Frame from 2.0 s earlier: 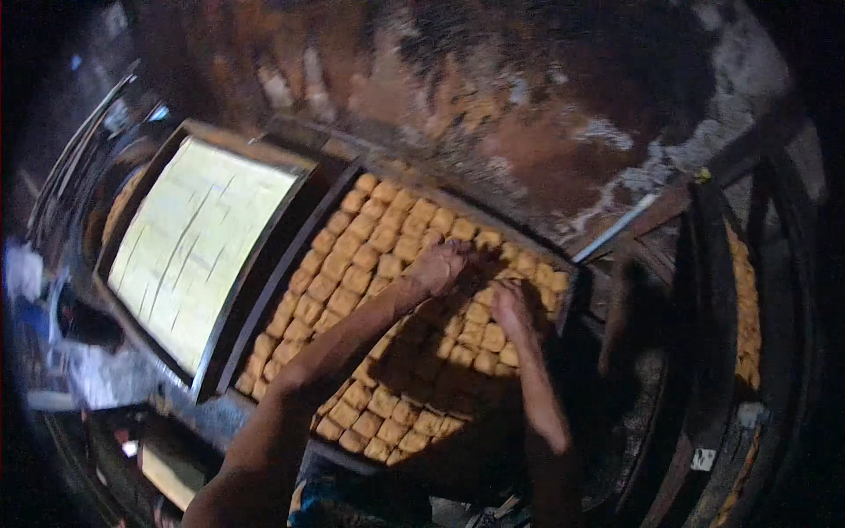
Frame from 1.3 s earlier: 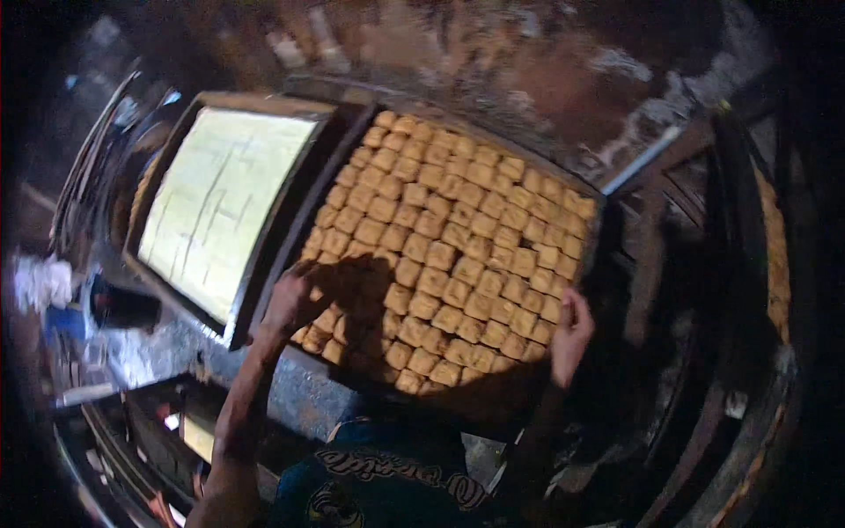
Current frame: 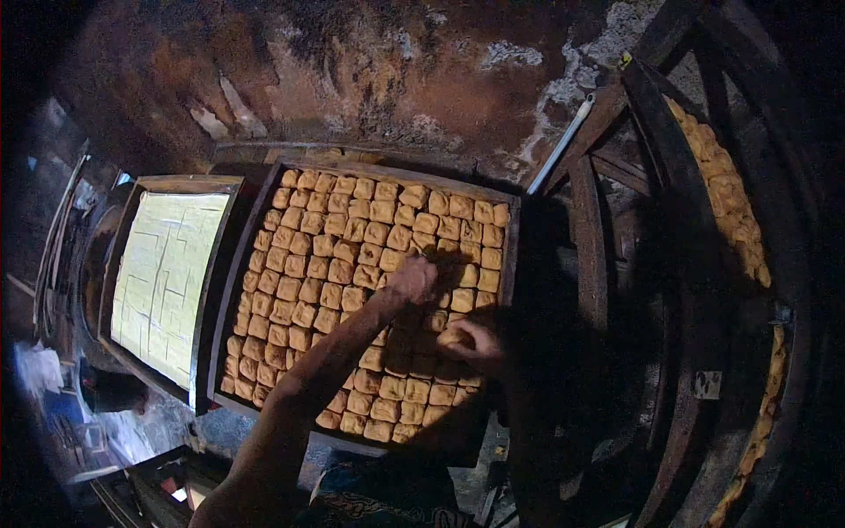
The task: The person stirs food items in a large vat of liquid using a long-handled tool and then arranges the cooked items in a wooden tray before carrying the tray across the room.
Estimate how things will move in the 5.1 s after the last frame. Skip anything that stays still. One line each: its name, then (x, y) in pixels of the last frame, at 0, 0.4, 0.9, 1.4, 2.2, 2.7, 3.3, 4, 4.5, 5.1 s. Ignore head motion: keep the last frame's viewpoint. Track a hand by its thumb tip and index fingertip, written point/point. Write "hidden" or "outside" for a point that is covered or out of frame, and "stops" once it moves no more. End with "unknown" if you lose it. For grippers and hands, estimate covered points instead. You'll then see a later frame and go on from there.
wooden tray of fried tofu: (370, 301) (370, 301) (370, 301) (370, 301) (370, 301) (213, 316) outside hidden hidden hidden
fried tofu cube: (452, 338) (437, 259) (418, 260) hidden hidden hidden hidden hidden hidden hidden
left hand: (435, 268)/(445, 257) (420, 275)/(430, 254) (394, 281)/(404, 261) (400, 234)/(412, 214) (224, 271)/(218, 252) (152, 325)/(152, 314) (154, 527)/(151, 499) unknown
right hand: (452, 346)/(453, 323) (443, 264)/(450, 246) (421, 266)/(416, 248) (409, 263)/(406, 251) (393, 267)/(395, 252) unknown

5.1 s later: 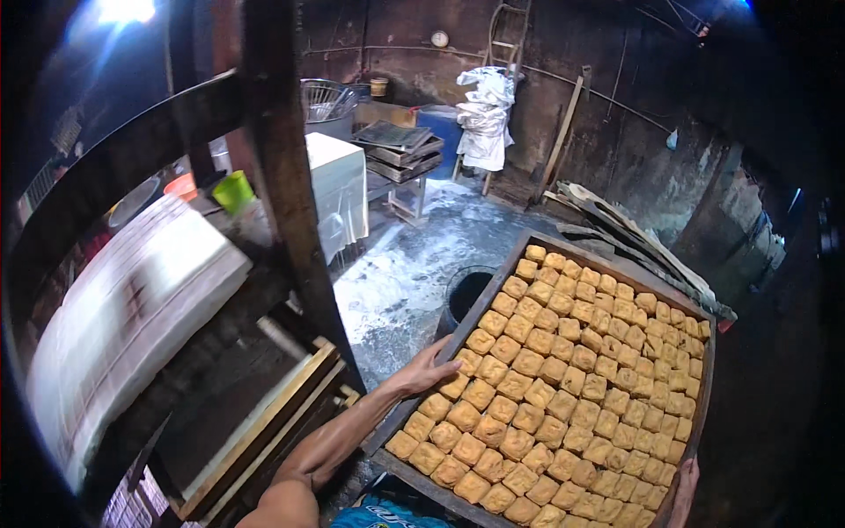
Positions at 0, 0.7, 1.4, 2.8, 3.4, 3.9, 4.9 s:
wooden tray of fried tofu: (561, 389) (611, 395) (597, 391) (631, 434) (658, 436) (654, 475) (628, 475)
left hand: (464, 364)/(458, 339) (578, 384)/(557, 356) (569, 372)/(547, 345) (627, 467)/(618, 433) (686, 453)/(675, 425) (695, 480)/(698, 448) (668, 468)/(670, 437)
right hand: (682, 461)/(685, 456) (729, 448)/(722, 443) (731, 439)/(727, 430) (731, 488)/(731, 477) (741, 506)/(745, 495) unknown

